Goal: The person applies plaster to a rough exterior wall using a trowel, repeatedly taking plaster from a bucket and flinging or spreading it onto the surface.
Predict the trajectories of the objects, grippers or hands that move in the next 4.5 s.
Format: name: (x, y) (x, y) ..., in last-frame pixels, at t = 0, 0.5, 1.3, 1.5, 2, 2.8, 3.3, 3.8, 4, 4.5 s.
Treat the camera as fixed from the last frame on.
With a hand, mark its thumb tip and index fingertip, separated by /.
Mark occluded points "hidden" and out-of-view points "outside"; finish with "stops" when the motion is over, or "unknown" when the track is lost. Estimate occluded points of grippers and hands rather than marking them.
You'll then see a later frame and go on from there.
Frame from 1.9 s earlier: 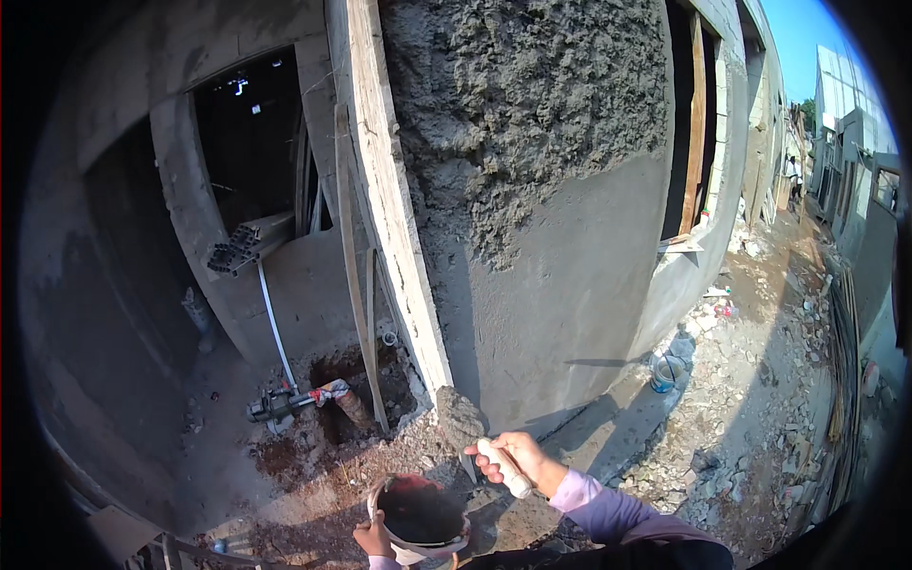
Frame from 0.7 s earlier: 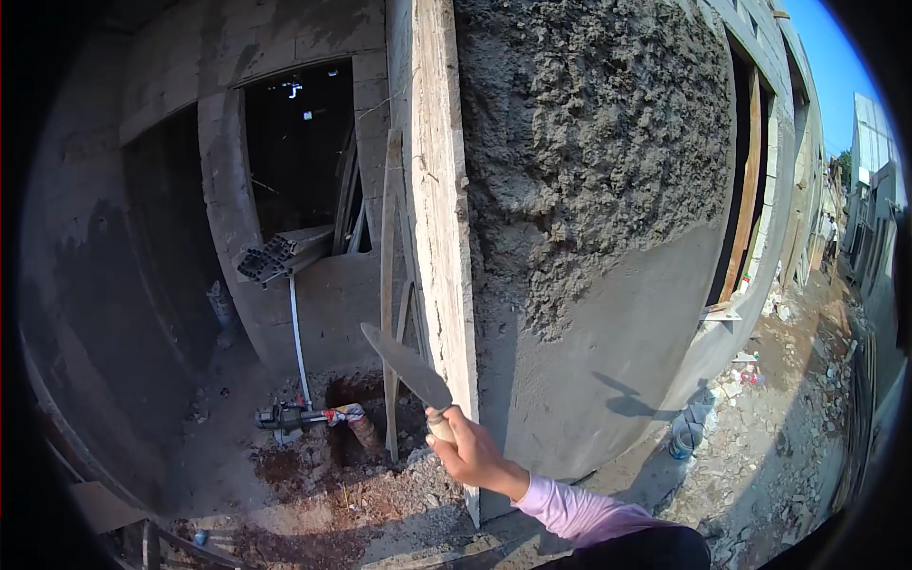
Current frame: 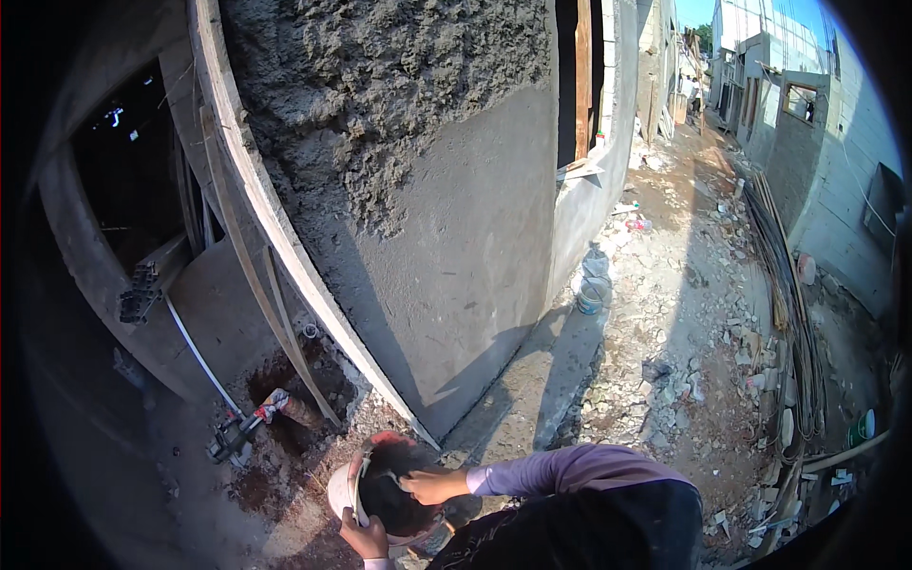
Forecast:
steel trowel with pale handle: (393, 482) (436, 466) (480, 455) (461, 485) (451, 476) (446, 502) (410, 451) outside hidden (305, 279)
pale pink plaster bucket: (385, 490) (407, 465) (424, 480) (417, 478) (396, 479) (408, 479) (386, 525) (369, 534) (362, 537) (346, 545)
left hand: (368, 517)/(358, 516) (378, 494)/(370, 489) (408, 507)/(400, 503) (405, 504)/(398, 501) (386, 509)/(378, 511) (405, 514)/(397, 510) (368, 547)/(357, 545) outside outside (348, 564)/(328, 565)
right hand: (414, 493)/(416, 492) (460, 480)/(458, 473) (486, 457)/(489, 464) (476, 497)/(478, 490) (460, 473)/(470, 479) (447, 497)/(451, 511) (422, 448)/(404, 462) outside unknown

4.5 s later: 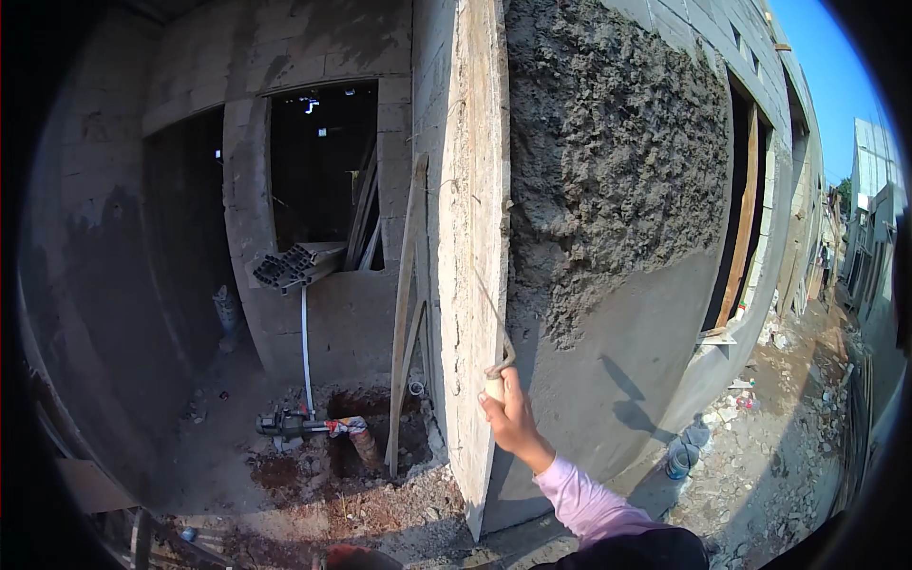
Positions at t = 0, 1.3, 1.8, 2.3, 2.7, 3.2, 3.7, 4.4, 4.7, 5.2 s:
steel trowel with pale handle: (503, 349) (503, 558) (518, 551) (537, 560) (476, 562) (632, 219) (712, 11) (473, 561) (469, 560) (496, 558)
pale pink plaster bucket: (359, 560) (475, 543) (473, 552) (484, 541) (479, 528) (335, 560) (370, 560) (434, 554) (467, 544) (483, 539)
left hand: outside/(326, 563) (441, 562)/(433, 560) outside outside (436, 545)/(432, 541) outside/(324, 569) outside/(326, 564) (413, 564)/(405, 561) (438, 556)/(432, 553) (444, 548)/(439, 541)
right hand: (484, 390)/(492, 370) (516, 569)/(514, 561) (520, 554)/(519, 559) (541, 558)/(539, 565) (494, 561)/outside (608, 245)/(603, 216) (649, 1)/outside (477, 566)/outside outside/(472, 569) outside

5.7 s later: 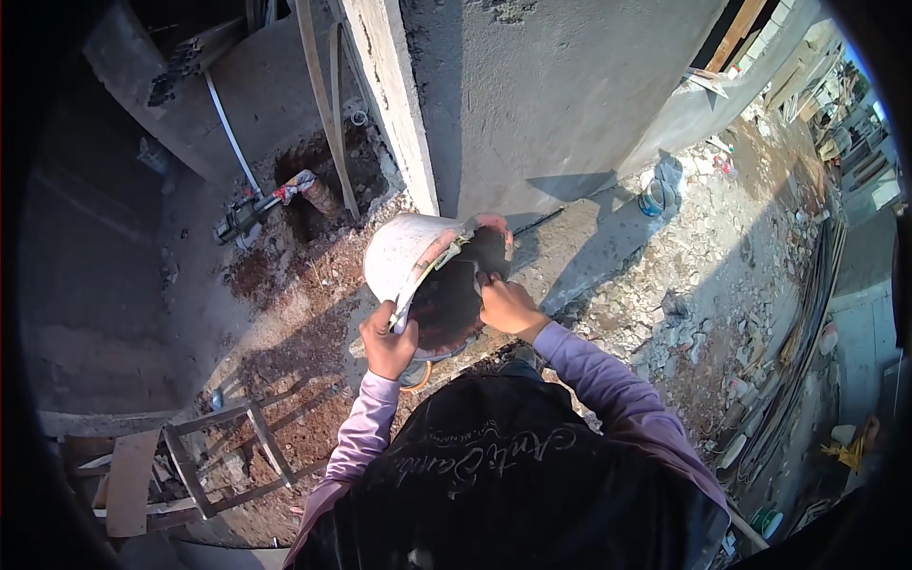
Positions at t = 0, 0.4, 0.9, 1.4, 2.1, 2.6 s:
steel trowel with pale handle: (477, 279) (474, 310) (431, 280) hidden (510, 178) (613, 412)
pale pink plaster bucket: (435, 282) (438, 288) (379, 301) hidden hidden (355, 356)
left hand: (408, 316)/(397, 315) (411, 340)/(407, 332) (347, 336)/(338, 333) (336, 368)/(327, 365) (341, 360)/(332, 357) (345, 351)/(336, 347)
right hand: (484, 303)/(488, 292) (480, 306)/(476, 315) (459, 283)/(425, 294) unknown

